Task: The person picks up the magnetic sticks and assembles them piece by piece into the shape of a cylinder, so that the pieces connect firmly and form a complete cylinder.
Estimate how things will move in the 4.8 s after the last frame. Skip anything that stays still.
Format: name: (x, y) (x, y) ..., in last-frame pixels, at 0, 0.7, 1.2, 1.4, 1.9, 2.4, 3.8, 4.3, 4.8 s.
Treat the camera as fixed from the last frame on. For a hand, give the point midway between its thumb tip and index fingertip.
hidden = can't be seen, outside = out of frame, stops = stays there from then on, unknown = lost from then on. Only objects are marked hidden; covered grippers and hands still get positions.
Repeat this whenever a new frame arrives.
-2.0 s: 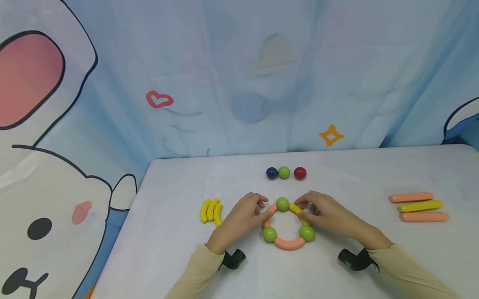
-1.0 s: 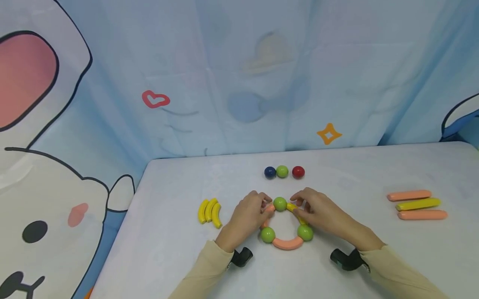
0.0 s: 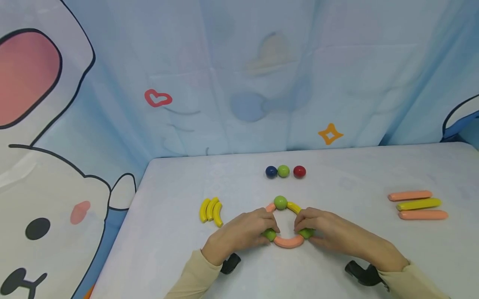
straight pink magnetic stick: (410, 195) (410, 195) (410, 195) (410, 195) (410, 195) (404, 192) (283, 190) stops
left hand: (285, 235) (291, 221) (298, 201) (297, 202) (282, 204) (282, 212) stops
right hand: (312, 237) (311, 234) (327, 214) (344, 203) (406, 189) (404, 191) (295, 189) stops

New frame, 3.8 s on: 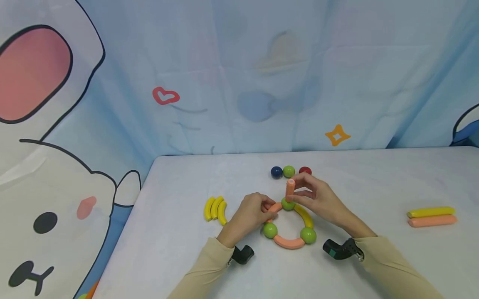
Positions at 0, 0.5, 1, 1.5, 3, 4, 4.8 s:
straight yellow magnetic stick: (431, 212) (431, 212) (431, 212) (431, 212) (431, 212) (399, 204) (312, 204)
right hand: (300, 190) (300, 190) (300, 189) (300, 194) (433, 213) (397, 203) (321, 201)

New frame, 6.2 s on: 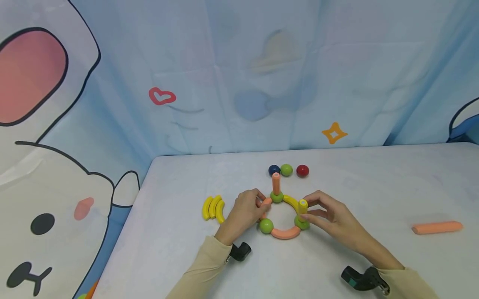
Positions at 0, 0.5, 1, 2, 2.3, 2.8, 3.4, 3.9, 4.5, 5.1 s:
straight pink magnetic stick: (437, 228) (437, 228) (437, 228) (437, 228) (438, 229) (409, 223) (318, 216) (266, 216) stops
right hand: (311, 209) (314, 209) (311, 211) (391, 210) (438, 227) (410, 223) (320, 216) (276, 219) (276, 214) (293, 209)

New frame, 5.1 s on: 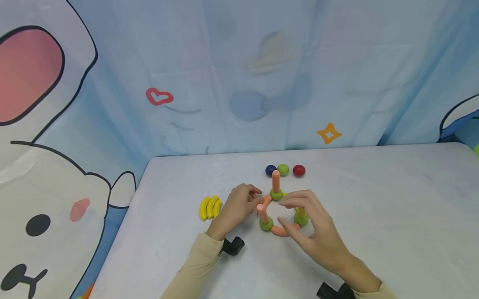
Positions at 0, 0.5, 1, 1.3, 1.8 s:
left hand: (275, 196) (278, 213) (281, 215) (279, 215) (278, 185)
right hand: (290, 208) (312, 199) (309, 213) (311, 212) (323, 178)

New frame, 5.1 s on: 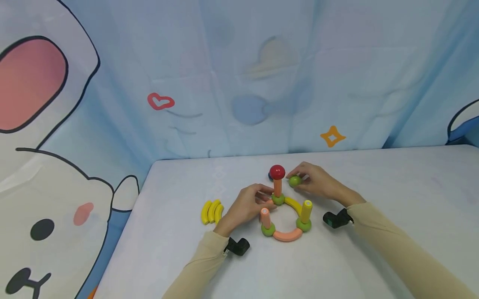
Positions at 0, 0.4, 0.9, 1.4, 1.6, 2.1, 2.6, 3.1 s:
green magnetic ball: (295, 180) (314, 185) (326, 182) (312, 193) (311, 195) stops
right hand: (303, 183) (321, 187) (332, 184) (319, 196) (319, 199) (318, 203) (317, 176) (288, 173)

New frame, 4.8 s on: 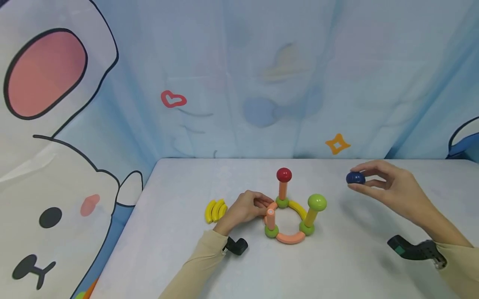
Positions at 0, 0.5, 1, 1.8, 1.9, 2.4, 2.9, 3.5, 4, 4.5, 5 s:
dark blue magnetic ball: (356, 178) (283, 194) (270, 209) stops
curved yellow magnetic stick: (222, 212) (222, 212) (222, 212) (222, 212) (222, 212) (224, 212) (225, 213) (233, 219) (238, 215) (256, 194) (266, 185)
left hand: (285, 205) (283, 206) (281, 207) (282, 205) (281, 205) (253, 204) (243, 210) (248, 217) (256, 212) (273, 191) (283, 182)
right hand: (362, 179) (291, 199) (275, 214) (302, 189) (319, 184) (330, 206) (329, 212) (322, 178) (295, 176) stops

